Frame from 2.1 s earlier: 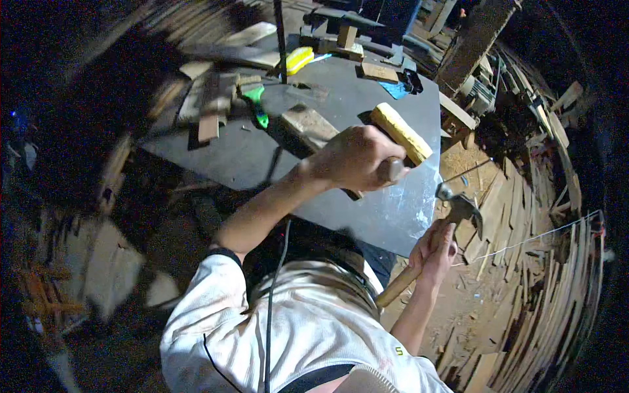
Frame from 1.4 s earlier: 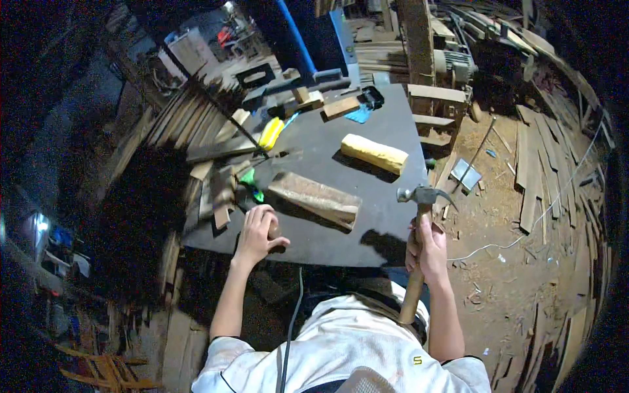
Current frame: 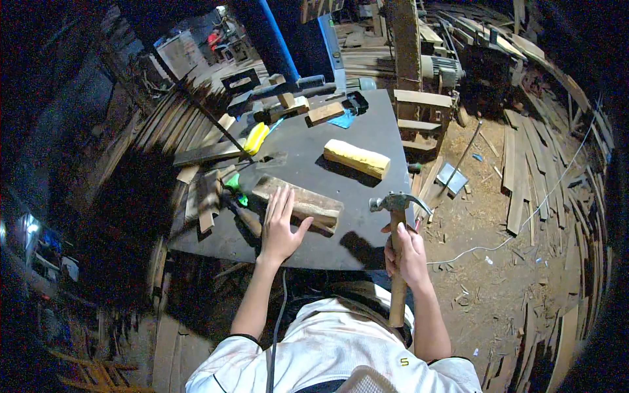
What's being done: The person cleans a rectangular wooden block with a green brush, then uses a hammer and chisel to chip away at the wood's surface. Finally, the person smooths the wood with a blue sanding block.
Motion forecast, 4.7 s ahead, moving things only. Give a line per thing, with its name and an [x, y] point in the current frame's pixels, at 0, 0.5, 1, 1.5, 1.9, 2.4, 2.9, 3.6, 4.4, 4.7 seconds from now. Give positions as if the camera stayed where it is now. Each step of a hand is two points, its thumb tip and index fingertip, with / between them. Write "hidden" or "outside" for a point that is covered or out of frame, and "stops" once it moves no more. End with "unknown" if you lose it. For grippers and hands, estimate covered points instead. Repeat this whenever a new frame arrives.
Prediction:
claw hammer with wooden handle: [399, 251] [400, 250] [402, 236] [377, 151] [373, 158] stops
rectangular wooden block: [299, 202] [318, 209] [335, 213] [337, 212] [336, 212] [326, 208] [323, 209] [332, 213] [355, 224] [379, 231]
green paintbrush: [233, 184] [233, 184] [233, 184] [233, 184] [233, 184] [232, 182] [236, 174] [390, 227] [417, 227] [390, 245]
left hand: [309, 218]/[293, 189] [329, 230]/[314, 200] [318, 223]/[295, 194] [317, 221]/[295, 193] [316, 220]/[292, 191] [256, 193]/[243, 200] [235, 181]/[228, 192] [322, 240]/[318, 209] [330, 241]/[311, 210] [357, 250]/[336, 220]
right hand: [401, 224]/[384, 234] [402, 223]/[385, 232] [396, 217]/[385, 218] [359, 148]/[365, 141] [351, 155]/[359, 144] [350, 228]/[349, 213] [346, 228]/[352, 206] [371, 233]/[386, 222] [432, 238]/[425, 213] [396, 246]/[391, 243]

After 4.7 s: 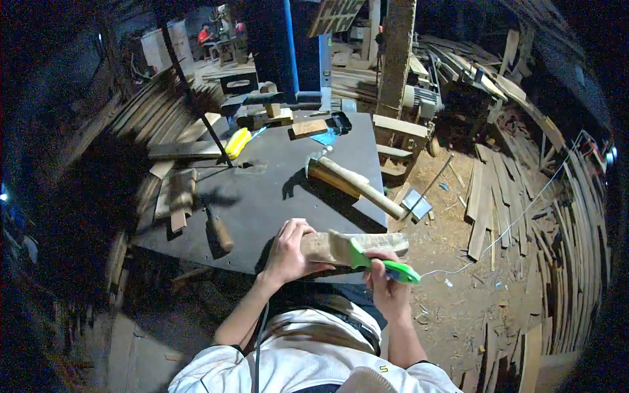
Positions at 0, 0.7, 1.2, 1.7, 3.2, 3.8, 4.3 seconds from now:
green paintbrush: [370, 260] [420, 246] [407, 247] [396, 250] [395, 266] [409, 250] [423, 241]
left hand: [330, 264]/[313, 233] [330, 265]/[313, 233] [331, 266]/[314, 215] [331, 265]/[313, 215] [328, 265]/[323, 222] [328, 270]/[320, 224] [330, 272]/[318, 218]
right hand: [372, 262]/[367, 259] [435, 239]/[426, 243] [424, 244]/[414, 244] [415, 246]/[405, 246] [417, 267]/[408, 265] [435, 254]/[422, 249] [450, 239]/[438, 239]

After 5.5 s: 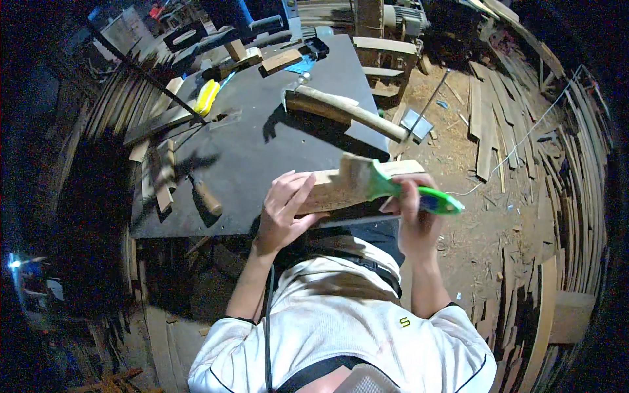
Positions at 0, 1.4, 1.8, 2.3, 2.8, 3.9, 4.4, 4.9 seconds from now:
rectangular wooden block: [352, 187] [351, 196] [357, 204] [361, 203] [356, 209] [360, 198] stops
green paintbrush: [391, 187] [415, 176] [461, 180] [435, 182] [398, 182] [438, 182] [448, 182] [470, 183]
left hand: [320, 212]/[318, 175] [332, 212]/[306, 160] [320, 209]/[317, 183] [331, 217]/[318, 188] [330, 223]/[319, 192] [334, 220]/[304, 161] stops
right hand: [408, 183]/[396, 182] [444, 168]/[428, 173] [483, 177]/[468, 178] [454, 172]/[441, 178] [421, 169]/[417, 171] [449, 171]/[440, 175] [455, 178]/[446, 180] [480, 177]/[473, 176]

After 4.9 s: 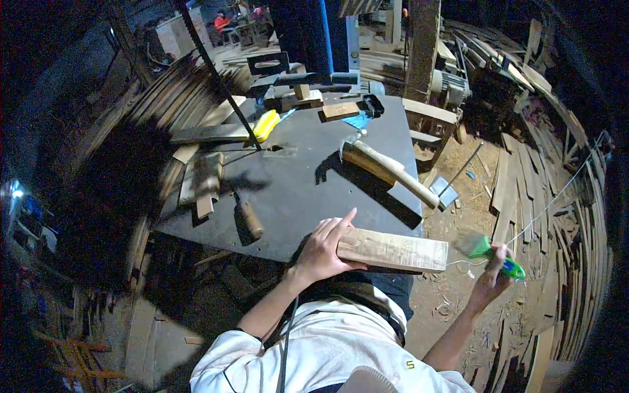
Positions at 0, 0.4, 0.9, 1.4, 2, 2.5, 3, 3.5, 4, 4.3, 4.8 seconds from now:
rectangular wooden block: [392, 250] [391, 250] [388, 250] [392, 240] [384, 240] [387, 240] [388, 246] [386, 251] [385, 255] [387, 255] [378, 259]
green paintbrush: [486, 252] [478, 242] [415, 252] [394, 258] [399, 245] [451, 226] [443, 236] [425, 246] [426, 242] [478, 249] [450, 258]
left hand: [364, 266]/[354, 209] [363, 267]/[353, 209] [364, 264]/[352, 208] [375, 268]/[378, 208] [362, 255]/[355, 210] [353, 254]/[342, 206] [345, 256]/[351, 222] [350, 259]/[349, 228] [353, 262]/[345, 217] [354, 262]/[338, 212] [337, 262]/[345, 240]
right hand: [495, 247]/[489, 246] [494, 236]/[485, 235] [428, 244]/[423, 245] [388, 261]/[388, 258] [401, 248]/[401, 239] [461, 225]/[452, 228] [469, 238]/[459, 236] [455, 240]/[444, 240] [456, 243]/[442, 243] [498, 242]/[491, 243] [475, 247]/[468, 249]

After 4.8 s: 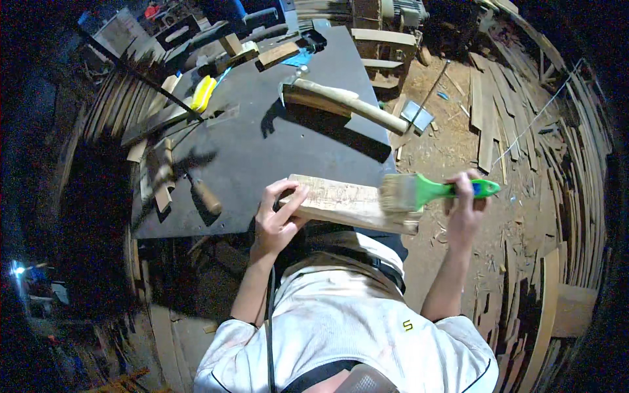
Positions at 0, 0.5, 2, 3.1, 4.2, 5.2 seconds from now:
rectangular wooden block: [351, 203] [351, 205] [293, 167] [216, 186] [228, 182] [304, 182]
green paintbrush: [433, 191] [455, 182] [367, 194] [436, 201] [442, 175] [404, 163]
left hand: [307, 215]/[308, 191] [313, 220]/[310, 194] [278, 196]/[251, 186] [197, 218]/[178, 220] [213, 215]/[192, 214] [259, 196]/[258, 193]
right hand: [461, 175]/[453, 178] [472, 166]/[467, 173] [382, 196]/[382, 196] [452, 192]/[448, 195] [447, 171]/[439, 176] [414, 175]/[408, 173]

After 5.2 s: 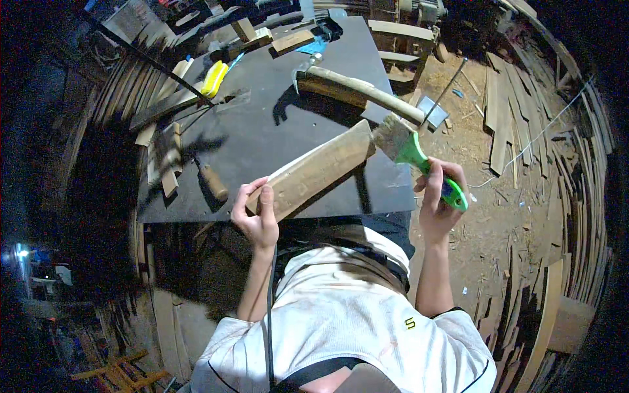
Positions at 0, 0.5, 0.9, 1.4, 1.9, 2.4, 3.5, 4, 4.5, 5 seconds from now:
rectangular wooden block: [314, 172] [316, 170] [320, 169] [327, 166] [333, 164] [340, 157] [323, 158] [326, 160] stops
green paintbrush: [418, 158] [374, 185] [414, 159] [414, 172] [323, 189] [351, 176] [417, 152] [409, 157] [391, 170] [437, 151]
left hand: [267, 185]/[267, 181] [267, 180]/[272, 175] [276, 183]/[275, 177] [307, 192]/[290, 169] [349, 218]/[358, 196] [314, 216]/[316, 198] [286, 177]/[267, 160] [287, 178]/[268, 161] [287, 180]/[268, 162] [299, 193]/[276, 171]
right hand: [428, 170]/[421, 169] [405, 180]/[398, 181] [434, 162]/[427, 164] [449, 169]/[440, 171] [383, 190]/[358, 178] [399, 187]/[384, 173] [427, 167]/[418, 160] [428, 168]/[419, 161] [422, 174]/[414, 168] [455, 158]/[443, 154]

